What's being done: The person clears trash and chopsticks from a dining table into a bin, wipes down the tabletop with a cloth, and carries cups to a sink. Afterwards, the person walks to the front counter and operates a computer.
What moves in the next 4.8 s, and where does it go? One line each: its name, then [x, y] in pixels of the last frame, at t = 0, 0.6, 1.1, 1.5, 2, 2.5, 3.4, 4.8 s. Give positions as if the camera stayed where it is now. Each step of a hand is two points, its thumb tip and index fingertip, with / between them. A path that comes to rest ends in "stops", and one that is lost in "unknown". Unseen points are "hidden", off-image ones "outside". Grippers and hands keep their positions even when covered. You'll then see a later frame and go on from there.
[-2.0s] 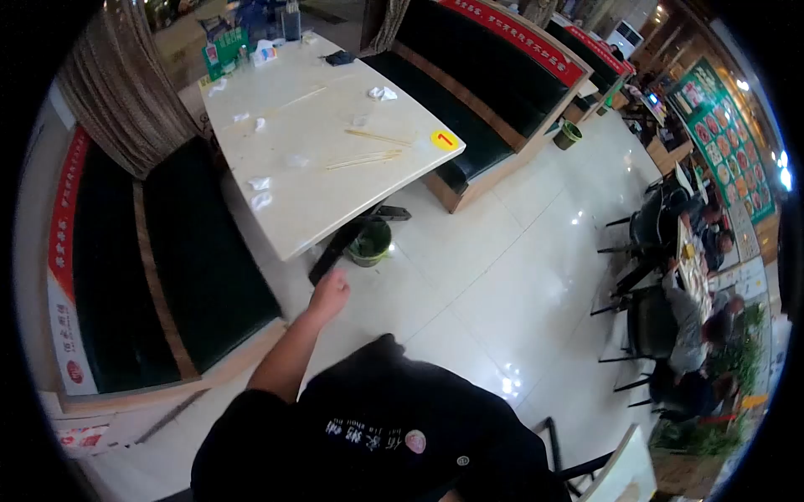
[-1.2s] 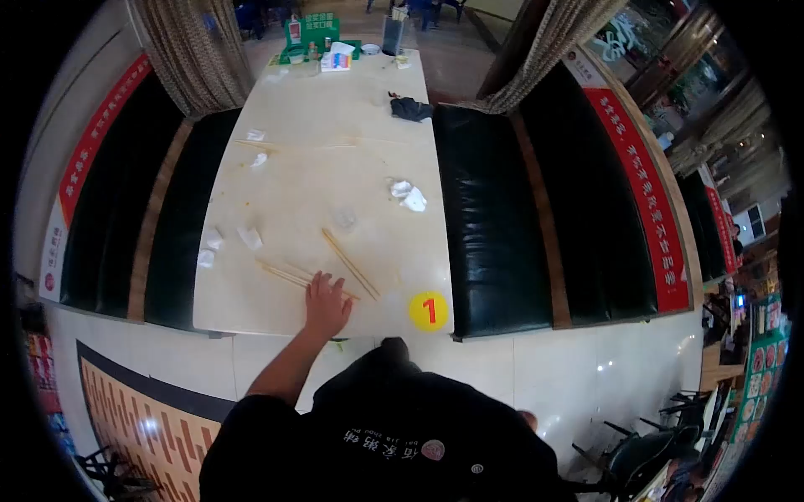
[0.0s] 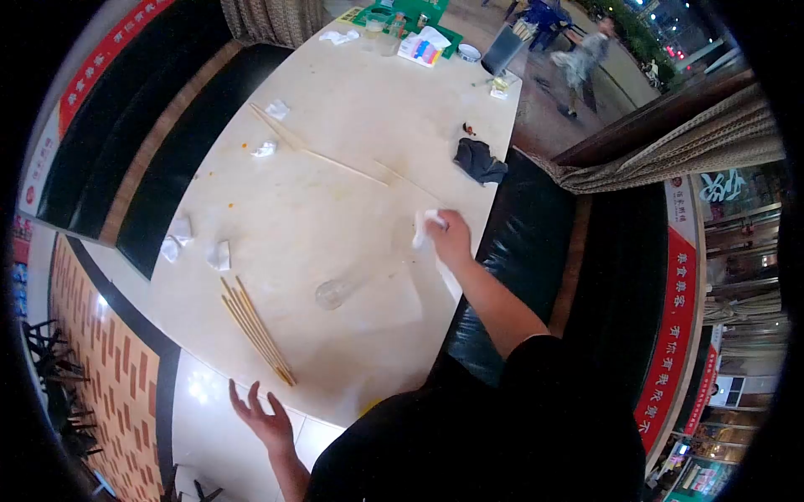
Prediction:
crumpled white tissue: [430, 223] [464, 121] [469, 115] [451, 120] [422, 117] [327, 229] [311, 417] [291, 417]
empty clear plastic cup: hidden hidden [442, 169] [426, 195] [408, 202] [346, 296] [339, 435] [345, 426]
single wooden chopstick: [345, 167] [345, 167] [345, 167] [345, 167] [345, 167] [345, 167] [323, 176] [230, 173]
pair of wooden chopsticks: [276, 127] [276, 127] [276, 127] [276, 127] [276, 127] [276, 127] [276, 127] [222, 175]
folded white tissue: [278, 109] [278, 109] [278, 109] [278, 109] [278, 109] [278, 109] [278, 109] [257, 172]
small balled white tissue: [264, 149] [264, 149] [264, 149] [264, 149] [264, 149] [264, 149] [264, 149] [264, 179]
left hand: [267, 397]/[256, 385] [322, 276]/[319, 254] [413, 155]/[410, 137] [458, 132]/[441, 98] [433, 127]/[407, 99] [342, 222]/[291, 223] [323, 396]/[287, 423] [299, 395]/[269, 419]
right hand: [430, 225]/[435, 215] [465, 131]/[459, 121] [470, 119]/[467, 109] [453, 122]/[446, 117] [415, 64]/[412, 59] [385, 133]/[373, 129] [341, 181]/[340, 174] [258, 176]/[252, 168]

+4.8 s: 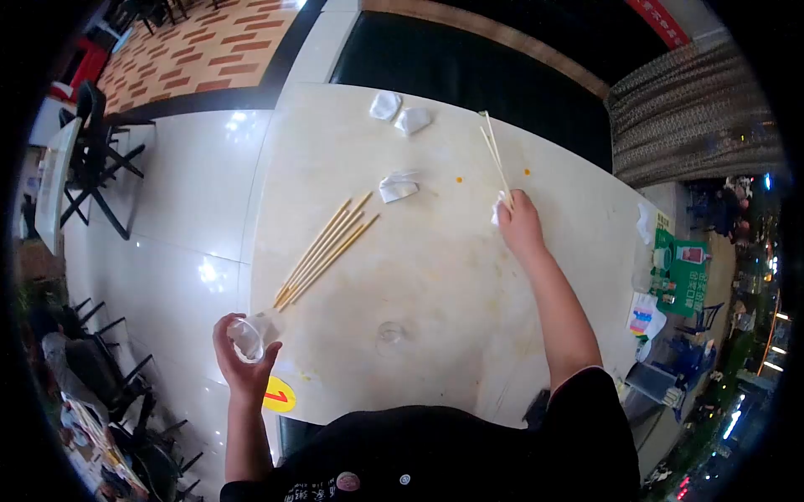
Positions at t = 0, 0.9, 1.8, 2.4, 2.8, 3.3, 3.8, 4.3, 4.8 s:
green waste bin: hidden hidden [321, 244] [321, 244] [321, 244] [321, 244] [321, 244] [321, 244] [340, 252]
crumpled white tissue: [247, 339] [325, 316] [208, 278] [274, 262] hidden hidden hidden hidden hidden
empty clear plastic cup: [250, 338] [352, 328] [242, 272] [302, 225] [302, 225] [302, 225] [302, 225] [285, 227] hidden
single wooden chopstick: [500, 169] hidden [464, 76] [193, 125] [211, 224] [304, 261] [308, 229] hidden hidden
pair of wooden chopsticks: [495, 157] hidden [499, 90] [299, 185] [218, 246] [305, 274] [313, 220] hidden hidden
folded white tissue: [505, 201] hidden [473, 138] [223, 255] [222, 276] [299, 297] hidden hidden hidden
small balled white tissue: [499, 211] hidden [475, 141] [227, 256] [223, 278] [299, 298] hidden hidden hidden
folded white tissue: [398, 187] [367, 118] [469, 139] [212, 255] [212, 274] [294, 294] hidden hidden hidden
crumpled white tissue: [412, 120] [382, 101] [478, 135] [239, 250] [230, 276] [304, 298] hidden hidden hidden
crumpled white tissue: [384, 105] [368, 101] [467, 136] [215, 252] [217, 274] [297, 294] hidden hidden hidden
left hand: [277, 342]/[235, 317] [334, 332]/[314, 288] [222, 273]/[190, 266] [279, 293]/[272, 268] [207, 309]/[205, 301] [216, 300]/[219, 295] [254, 289]/[258, 284] [252, 290]/[255, 286] [253, 298]/[256, 294]
right hand: [502, 205]/[508, 193] [365, 120]/[371, 106] [466, 121]/[469, 119] [213, 240]/[218, 233] [215, 262]/[217, 265] [301, 279]/[299, 282] [280, 228]/[288, 216] [283, 231]/[287, 222] [328, 266]/[339, 274]

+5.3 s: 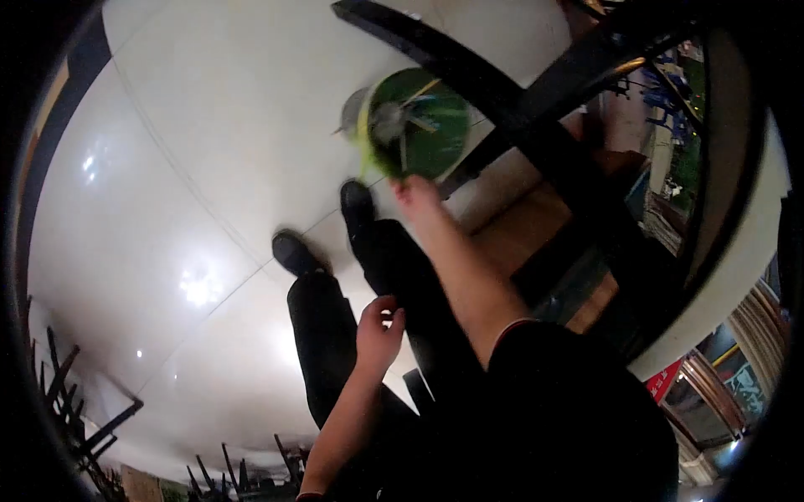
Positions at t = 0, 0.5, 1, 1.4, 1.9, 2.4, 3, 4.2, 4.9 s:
bundle of wooden chopsticks: [749, 199] [749, 199] [749, 199] [731, 149] [528, 413] [510, 422] hidden hidden hidden
green waste bin: [410, 124] [304, 188] stops
single wooden chopstick: hidden hidden hidden hidden hidden hidden hidden [699, 153] [714, 130]
small white tissue: hidden hidden hidden hidden hidden hidden [755, 218] [732, 170] [751, 150]
left hand: [400, 312]/[392, 301] [391, 333]/[378, 320] [424, 473]/[410, 470] [409, 488]/[400, 484] [409, 489]/[400, 483] [396, 487]/[384, 479] [673, 400]/[685, 383] [753, 209]/[754, 202] [747, 202]/[749, 193]
right hand: [408, 174]/[405, 172] [338, 259]/[346, 238] [733, 285]/[746, 252] [719, 175]/[710, 163] [472, 400]/[485, 398] [573, 400]/[560, 375] [679, 294]/[675, 288] [700, 152]/[701, 145] [714, 129]/[712, 121]

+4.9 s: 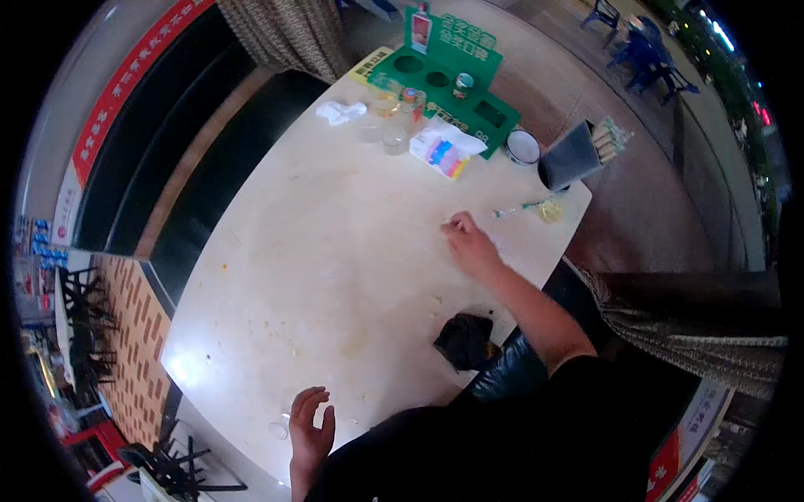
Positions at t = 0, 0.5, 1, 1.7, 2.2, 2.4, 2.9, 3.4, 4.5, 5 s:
single wooden chopstick: [462, 232] [302, 333] [271, 369] [255, 390] [249, 449] [258, 466] [266, 492] [264, 434] hidden hidden
long crumpled white tissue: [340, 112] [340, 112] [340, 112] [340, 112] [361, 93] [331, 131] [233, 215] [206, 328] [224, 435] hidden
small white tissue: [452, 225] [292, 332] [258, 368] [252, 393] [244, 445] [250, 467] hidden hidden hidden hidden
small clear glass: [394, 139] [394, 139] [390, 139] [313, 307] stops
small clear glass: [372, 129] [372, 129] [378, 129] [331, 257] [342, 269] stops
left hand: [327, 409]/[324, 398] [289, 321]/[303, 316] [249, 358]/[269, 357] [231, 380]/[249, 380] [242, 439]/[244, 437] [246, 455]/[248, 454] [267, 486]/[267, 484] [256, 431]/[261, 427] [319, 485]/[320, 481] [259, 465]/[244, 455]
right hand: [448, 241]/[445, 229] [323, 350]/[309, 330] [378, 140]/[374, 126] [321, 276]/[308, 254] [360, 110]/[364, 98] [330, 138]/[330, 129] [242, 227]/[241, 215] [211, 344]/[209, 330] [238, 450]/[235, 443] [279, 476]/[273, 469]

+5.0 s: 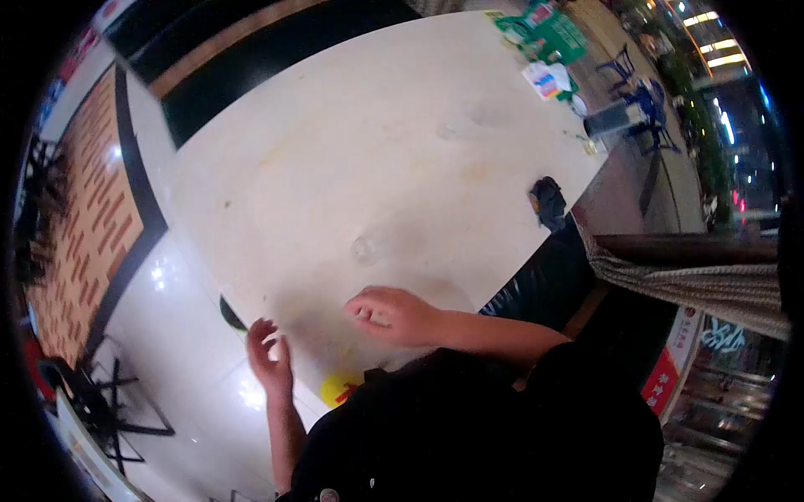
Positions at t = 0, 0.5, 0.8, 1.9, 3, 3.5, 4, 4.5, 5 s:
small clear glass: [367, 248] [394, 229] [449, 189] [482, 154] stops
plastic cup of tea: [511, 39] [511, 39] [511, 39] [523, 51] [584, 153] [549, 145] [510, 165] [444, 216] [315, 329]
plastic cup of tea: [590, 147] [590, 147] [590, 147] [590, 147] [590, 147] [589, 144] [547, 153] [468, 194] [381, 297]
left hand: [283, 339]/[262, 320] [405, 232]/[391, 203] [457, 195]/[452, 163] [421, 223]/[423, 205] [588, 177]/[576, 143] [564, 168]/[543, 133] [525, 179]/[503, 143] [465, 227]/[438, 189] [350, 341]/[310, 305]
right hand: [361, 324]/[353, 311] [552, 167]/[556, 159] [577, 149]/[583, 142] [516, 63]/[518, 57] [603, 147]/[620, 151] [581, 143]/[597, 140] [551, 167]/[541, 130] [494, 207]/[446, 192] [379, 310]/[378, 272]

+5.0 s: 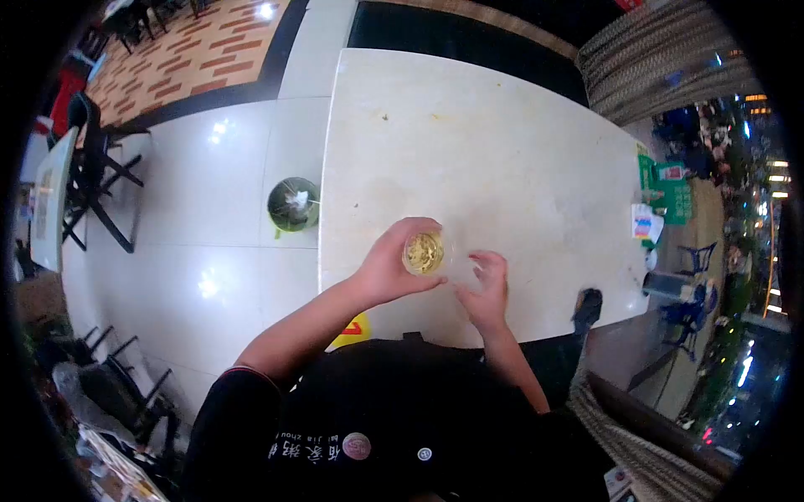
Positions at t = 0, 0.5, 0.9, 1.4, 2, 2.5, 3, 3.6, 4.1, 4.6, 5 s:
small clear glass: [577, 238] [577, 238] [577, 238] [577, 238] [553, 227] [484, 223] [418, 146] [426, 162] stops
small clear glass: [570, 203] [570, 203] [570, 203] [570, 203] [554, 201] [484, 203] [424, 135] [420, 142] stops
small clear glass: [592, 212] [592, 212] [592, 212] [592, 212] [562, 208] [499, 204] [443, 144] [441, 155] stops
plastic cup of tea: [426, 251] [433, 268] [495, 256] [512, 226] [523, 215] [426, 198] [377, 158] [388, 161] stops
plastic cup of tea: [467, 272] [439, 274] [495, 260] [512, 229] [524, 217] [426, 201] [377, 160] [388, 161] stops
clear and green chopstick wrapper: [635, 278] [635, 278] [635, 278] [635, 278] [635, 278] [635, 278] [635, 278] [635, 280] [635, 256] [612, 233] [629, 221]
colourful tissue pack: [646, 223] [646, 223] [646, 223] [646, 223] [646, 223] [646, 223] [646, 223] [646, 223] [646, 223] [650, 221] [678, 232]
left hand: [439, 281]/[437, 232] [443, 300]/[445, 241] [501, 285]/[508, 221] [512, 244]/[520, 205] [525, 231]/[535, 198] [437, 214]/[429, 175] [378, 178]/[370, 127] [501, 217]/[510, 195] [636, 238]/[630, 241] [616, 220]/[615, 217] [639, 204]/[631, 212]
right hand: [456, 281]/[479, 254] [414, 287]/[441, 247] [474, 277]/[502, 237] [589, 239]/[603, 217] [564, 221]/[563, 213] [495, 206]/[495, 210] [451, 160]/[449, 142] [631, 282]/[637, 278] [632, 262]/[633, 256] [639, 233]/[655, 225] [668, 247]/[682, 243]

